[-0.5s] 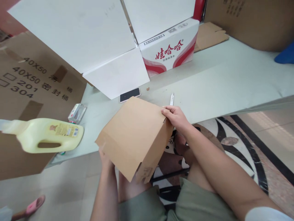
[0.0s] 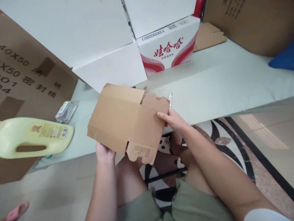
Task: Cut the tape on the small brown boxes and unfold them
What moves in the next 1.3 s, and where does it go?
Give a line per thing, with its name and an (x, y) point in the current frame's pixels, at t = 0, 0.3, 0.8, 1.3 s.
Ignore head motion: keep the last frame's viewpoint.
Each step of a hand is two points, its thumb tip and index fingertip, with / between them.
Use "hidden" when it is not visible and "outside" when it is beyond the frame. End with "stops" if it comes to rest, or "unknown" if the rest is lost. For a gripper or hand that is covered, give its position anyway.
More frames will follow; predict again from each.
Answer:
small brown cardboard box: (129, 123) (131, 113) (247, 71) (207, 38)
left hand: (100, 131)/(104, 127) (106, 129)/(111, 128) (135, 126)/(135, 121) (134, 126)/(134, 121)
right hand: (156, 112)/(157, 115) (162, 106)/(163, 107) (263, 89)/(274, 95) (195, 95)/(197, 89)

